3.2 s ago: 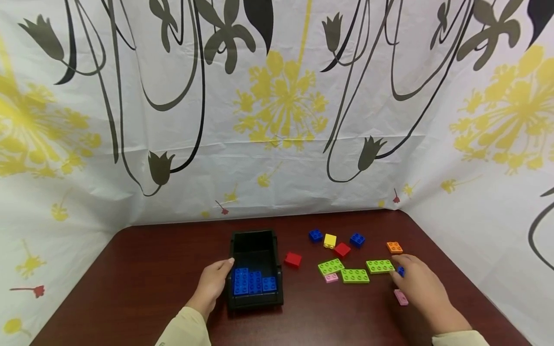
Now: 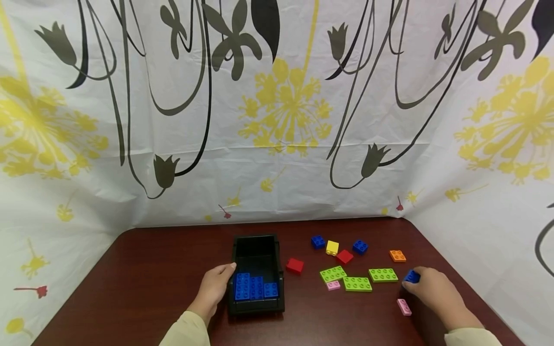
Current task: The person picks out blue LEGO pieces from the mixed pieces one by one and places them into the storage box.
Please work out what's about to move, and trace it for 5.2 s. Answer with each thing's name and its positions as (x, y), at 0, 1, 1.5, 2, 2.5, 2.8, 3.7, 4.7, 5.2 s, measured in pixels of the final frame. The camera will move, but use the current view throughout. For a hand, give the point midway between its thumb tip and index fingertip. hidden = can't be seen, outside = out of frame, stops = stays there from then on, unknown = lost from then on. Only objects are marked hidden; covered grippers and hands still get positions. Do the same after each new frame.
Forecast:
long blue LEGO brick: hidden (362, 267) (323, 263) (293, 261) (272, 260) (263, 260) (251, 256) (244, 257) (242, 259)

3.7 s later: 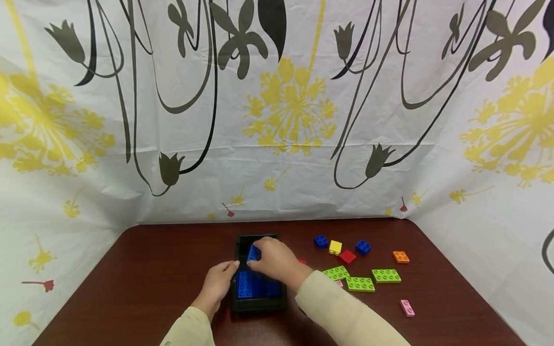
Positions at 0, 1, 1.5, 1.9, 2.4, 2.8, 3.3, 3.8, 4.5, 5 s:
long blue LEGO brick: (255, 255) (247, 256) (245, 257) (243, 259) (242, 260) (243, 260) (243, 265) stops
right hand: (256, 256) (253, 263) (249, 261) (247, 262) (247, 264) (249, 267) (250, 268) (251, 266) (251, 265) (249, 260)

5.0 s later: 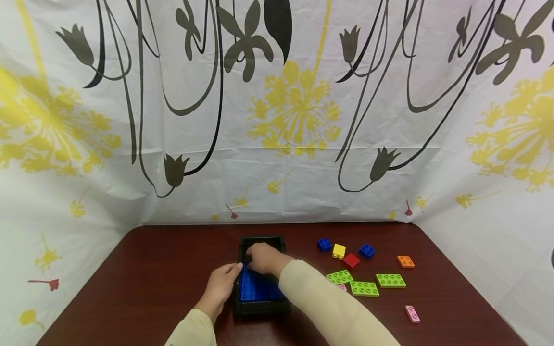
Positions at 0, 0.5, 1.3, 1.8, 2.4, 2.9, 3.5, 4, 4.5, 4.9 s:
square blue LEGO brick: (325, 245) (325, 245) (325, 245) (325, 245) (323, 245) (321, 244) (321, 245) (321, 246) (319, 246) (313, 244)
right hand: (252, 262) (261, 247) (302, 236) (326, 240) (328, 244) (327, 243) (326, 246) (325, 248) (322, 248) (315, 246)

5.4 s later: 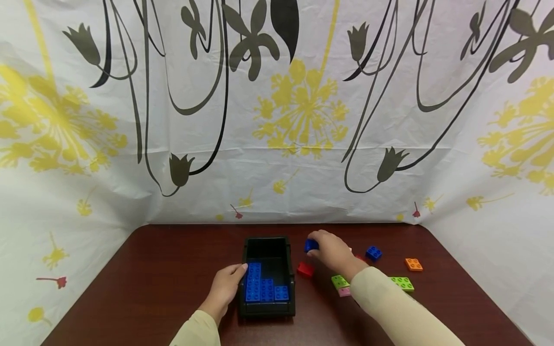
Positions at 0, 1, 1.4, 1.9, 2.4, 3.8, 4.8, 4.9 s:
square blue LEGO brick: (311, 246) (287, 244) (277, 248) (271, 255) (267, 264) (264, 270) stops
right hand: (313, 248) (289, 246) (279, 249) (272, 257) (270, 265) (269, 273) stops

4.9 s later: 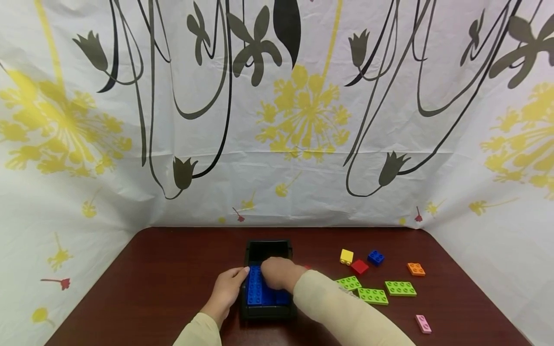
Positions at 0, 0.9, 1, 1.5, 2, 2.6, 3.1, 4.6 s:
right hand: (270, 279) (267, 261) (270, 256) (291, 245) (317, 240) (345, 241) (361, 248) (378, 257)

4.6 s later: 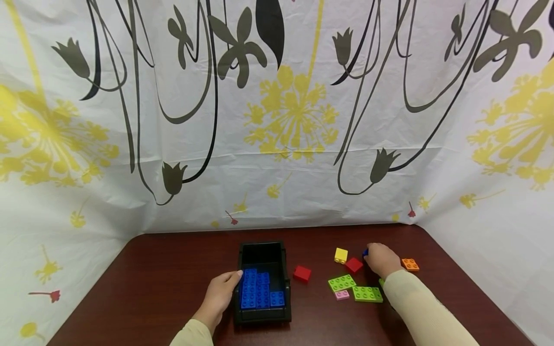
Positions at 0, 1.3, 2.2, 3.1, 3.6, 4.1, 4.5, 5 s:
square blue LEGO brick: (368, 254) (360, 244) (327, 237) (290, 254) (277, 260) (271, 273) (272, 282) hidden
right hand: (373, 254) (364, 244) (329, 237) (293, 256) (279, 262) (274, 272) (273, 279) (274, 283)

